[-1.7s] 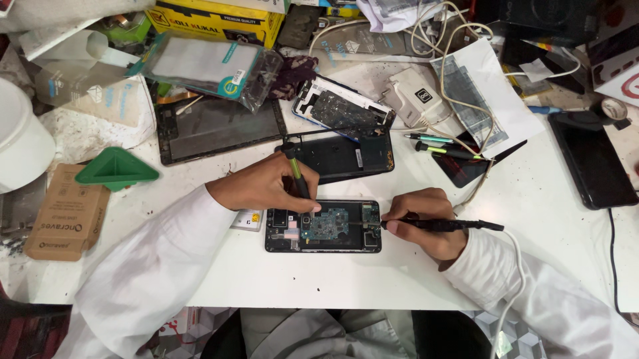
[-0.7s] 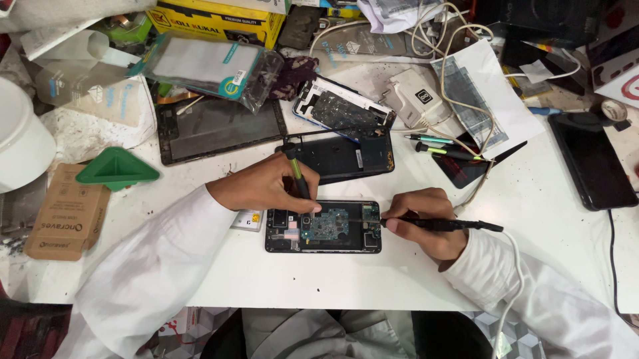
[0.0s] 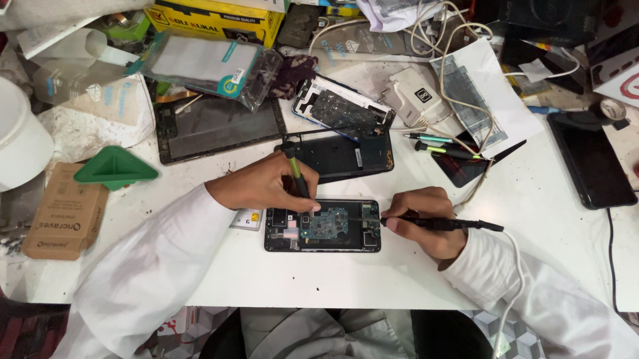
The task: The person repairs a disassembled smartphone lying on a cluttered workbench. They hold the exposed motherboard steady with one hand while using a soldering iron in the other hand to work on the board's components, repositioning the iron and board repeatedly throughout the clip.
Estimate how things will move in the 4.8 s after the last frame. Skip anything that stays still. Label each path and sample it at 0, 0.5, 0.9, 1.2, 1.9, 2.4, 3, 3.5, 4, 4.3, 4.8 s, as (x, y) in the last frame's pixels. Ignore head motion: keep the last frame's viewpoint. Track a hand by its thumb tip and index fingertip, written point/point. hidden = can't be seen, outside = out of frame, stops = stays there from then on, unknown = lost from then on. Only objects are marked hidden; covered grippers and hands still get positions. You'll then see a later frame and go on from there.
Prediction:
black soldering iron: (434, 223) (432, 223) (433, 225) (432, 225) (431, 224) (431, 221) (432, 219) (429, 206) stops
right hand: (394, 223)/(396, 221) (391, 224)/(393, 222) (392, 225)/(398, 226) (391, 225)/(391, 222) (390, 225)/(395, 224) (391, 223)/(392, 221) (385, 222)/(387, 217) (383, 217)/(382, 210) (391, 210)/(386, 214) stops

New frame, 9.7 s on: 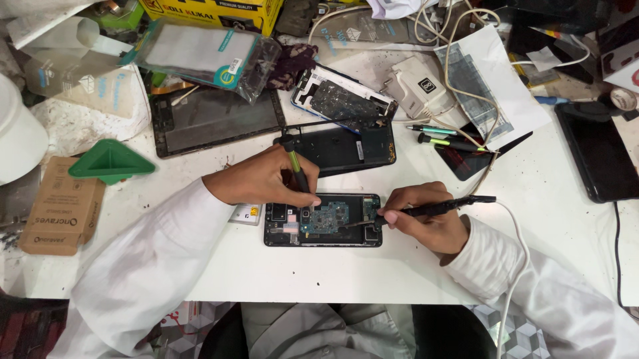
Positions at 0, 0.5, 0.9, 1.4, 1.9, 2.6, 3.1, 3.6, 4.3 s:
black soldering iron: (428, 209) (430, 209) (433, 208) (439, 204) (439, 200) (433, 200) (430, 205) (431, 210) (424, 210)
right hand: (390, 214)/(390, 216) (393, 215)/(395, 220) (394, 213)/(399, 217) (401, 207)/(404, 215) (401, 201)/(399, 207) (393, 199)/(391, 203) (389, 207)/(386, 205) (392, 214)/(396, 219) (384, 213)/(381, 209)

